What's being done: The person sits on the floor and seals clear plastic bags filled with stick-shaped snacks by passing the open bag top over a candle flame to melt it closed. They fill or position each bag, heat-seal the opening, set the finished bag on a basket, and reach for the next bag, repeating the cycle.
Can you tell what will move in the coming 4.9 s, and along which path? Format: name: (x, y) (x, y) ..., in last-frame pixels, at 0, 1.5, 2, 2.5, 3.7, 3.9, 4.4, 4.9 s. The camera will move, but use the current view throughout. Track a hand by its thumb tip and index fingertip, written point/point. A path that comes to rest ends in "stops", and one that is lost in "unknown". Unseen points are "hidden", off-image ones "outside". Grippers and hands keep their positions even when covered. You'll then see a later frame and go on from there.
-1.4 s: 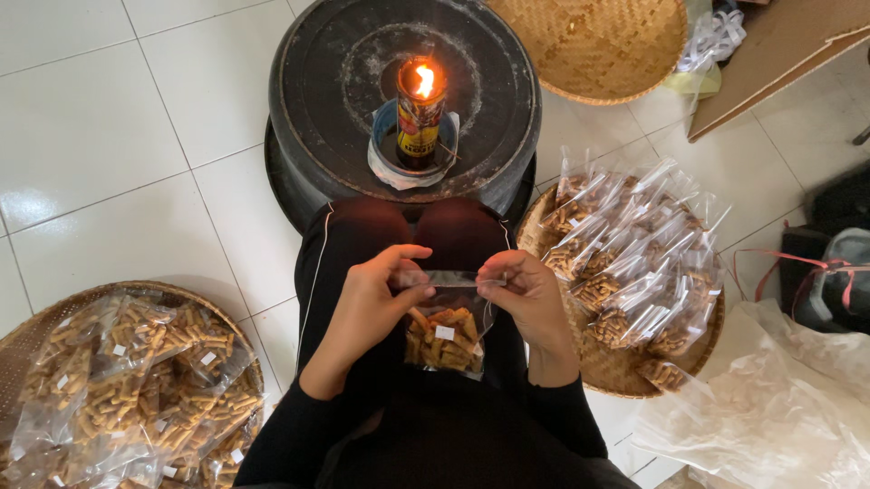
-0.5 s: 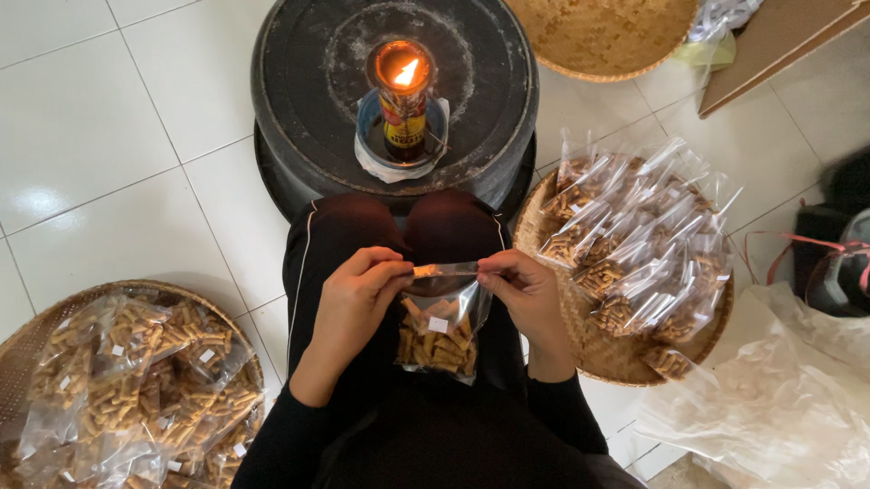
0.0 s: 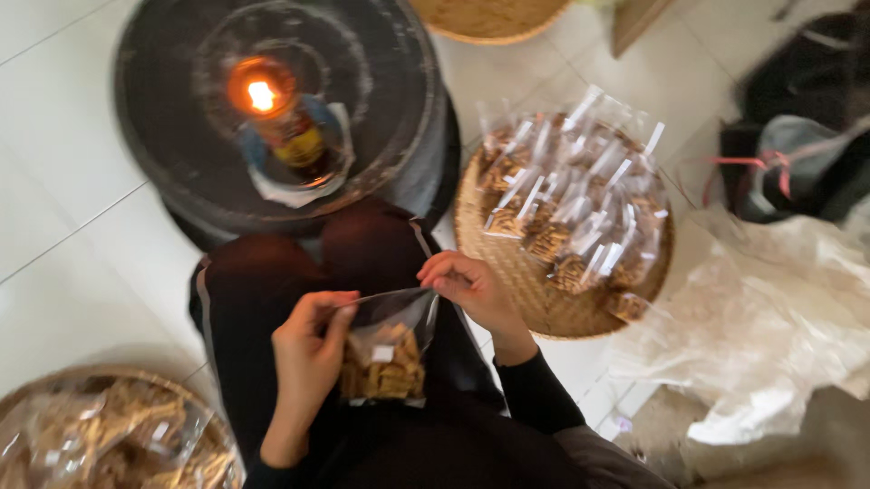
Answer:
clear bag of stick snacks: hidden (534, 206) (532, 212) (375, 246) (372, 282) (380, 279) (343, 272) (460, 280)
left hand: (348, 306)/(348, 300) (87, 411)/(51, 443) (273, 281)/(207, 272) (340, 257)/(346, 238) (309, 248)/(301, 225) (348, 243)/(322, 212) (309, 225)/(299, 236) (424, 239)/(431, 239)
right hand: (441, 279)/(433, 282) (550, 181)/(555, 184) (591, 200)/(593, 204) (401, 250)/(409, 254) (382, 240)/(337, 238) (368, 247)/(353, 276) (361, 254)/(348, 222) (487, 220)/(473, 221)

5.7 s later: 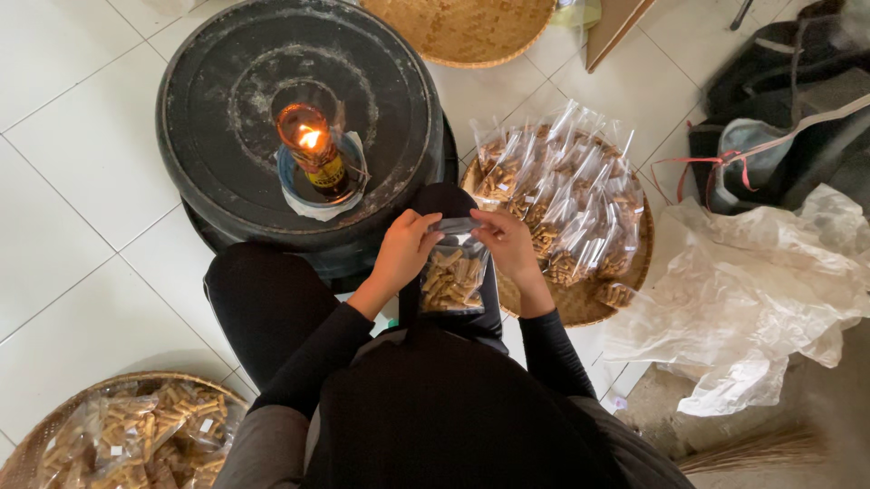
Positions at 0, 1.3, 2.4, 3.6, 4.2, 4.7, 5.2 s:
left hand: (439, 234)/(439, 216) (448, 237)/(448, 240) (419, 238)/(419, 240) (434, 230)/(432, 229) (433, 230)/(429, 230) (414, 245)/(411, 242) (431, 239)/(426, 233)
right hand: (473, 231)/(471, 211) (473, 237)/(477, 239) (451, 233)/(454, 234) (449, 229)/(452, 228) (451, 235)/(449, 218) (441, 234)/(443, 234) (437, 232)/(439, 230)

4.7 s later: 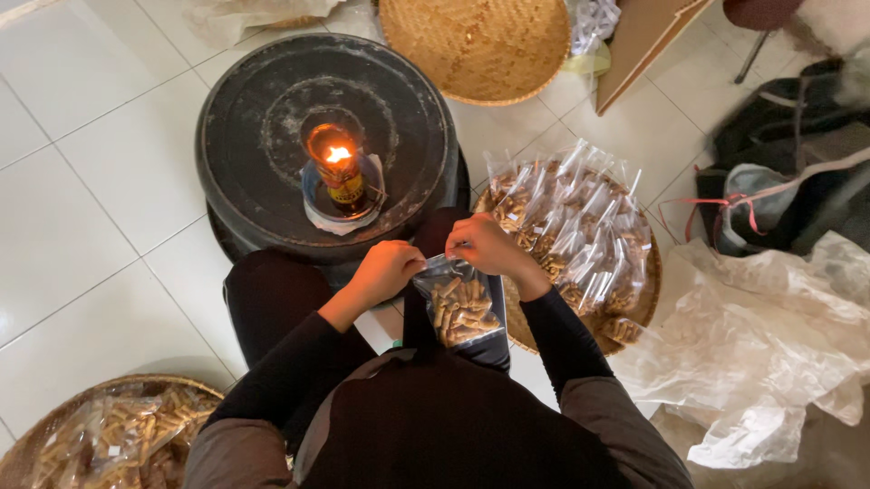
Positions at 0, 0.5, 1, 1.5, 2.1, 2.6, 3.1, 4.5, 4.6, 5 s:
clear bag of stick snacks: (459, 300) (457, 301) (438, 290) (388, 286) (363, 272) (362, 243) (357, 226) (349, 223) stops
left hand: (423, 266)/(420, 263) (441, 261)/(436, 255) (414, 257)/(416, 258) (379, 257)/(377, 253) (342, 243)/(348, 240) (333, 205)/(337, 209) (324, 192)/(333, 196) (322, 184)/(328, 187) stops
right hand: (450, 257)/(453, 257) (446, 254)/(448, 253) (474, 201)/(466, 212) (390, 258)/(386, 248) (384, 225)/(371, 225) (377, 191)/(372, 195) (370, 176)/(367, 177) stops

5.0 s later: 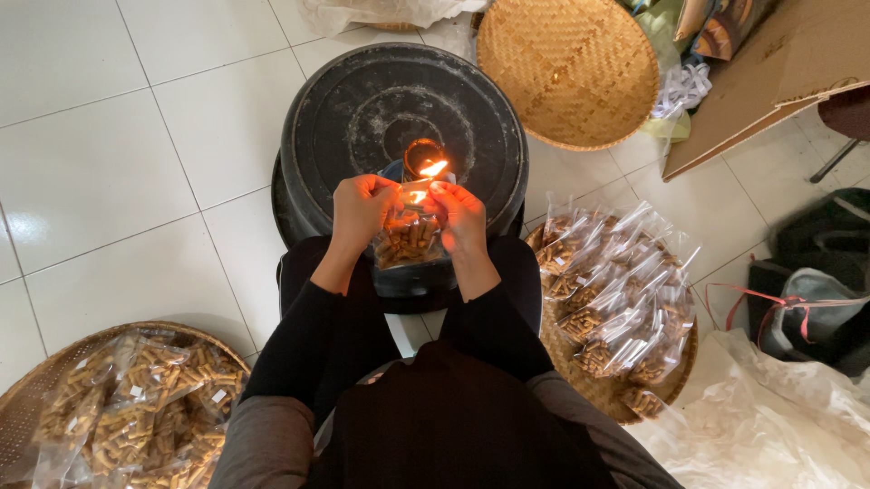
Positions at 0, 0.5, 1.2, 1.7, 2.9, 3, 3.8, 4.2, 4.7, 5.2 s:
clear bag of stick snacks: (408, 228) (413, 226) (424, 223) (433, 221) (433, 219) (434, 218) (439, 218) stops
left hand: (394, 187)/(398, 191) (396, 186)/(402, 189) (404, 184)/(407, 191) (410, 184)/(413, 191) (402, 184)/(407, 186) (402, 185)/(407, 184) (406, 189)/(407, 186) (408, 187)/(406, 185) (402, 190)/(399, 183) (410, 191)/(393, 167)
right hand: (437, 187)/(433, 186) (441, 184)/(438, 183) (449, 181)/(447, 181) (458, 180)/(456, 177) (458, 176)/(455, 173) (459, 174)/(456, 173) (463, 174)/(460, 172) (468, 174)/(466, 172) stops

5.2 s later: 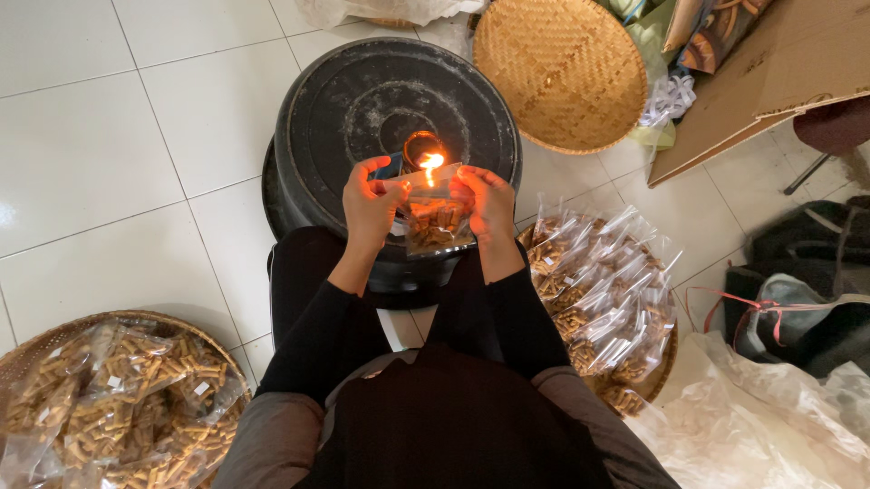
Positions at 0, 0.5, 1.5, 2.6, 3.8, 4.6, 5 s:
clear bag of stick snacks: (436, 212) (437, 213) (444, 209) (446, 209) (444, 208) (450, 207) (454, 206)
right hand: (463, 168)/(462, 167) (463, 166)/(461, 165) (474, 165)/(474, 164) (477, 164)/(476, 164) (473, 163)/(471, 162) (481, 163)/(480, 162) (484, 163)/(483, 162)

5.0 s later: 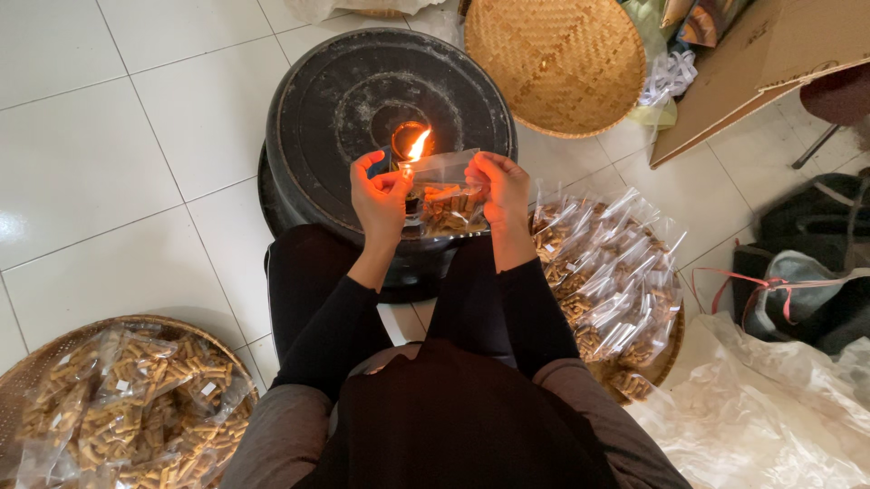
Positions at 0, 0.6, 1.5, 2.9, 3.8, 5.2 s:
clear bag of stick snacks: (450, 197) (457, 194) (463, 197) (441, 193) (419, 198) (385, 251)
left hand: (407, 174)/(382, 155) (412, 170)/(386, 158) (421, 171)/(394, 162) (393, 174)/(366, 165) (369, 183)/(342, 177) (350, 252)/(317, 260)
right hand: (479, 152)/(479, 151) (488, 152)/(487, 151) (497, 153)/(495, 152) (468, 146)/(468, 146) (444, 151)/(442, 152) (353, 303)/(342, 237)

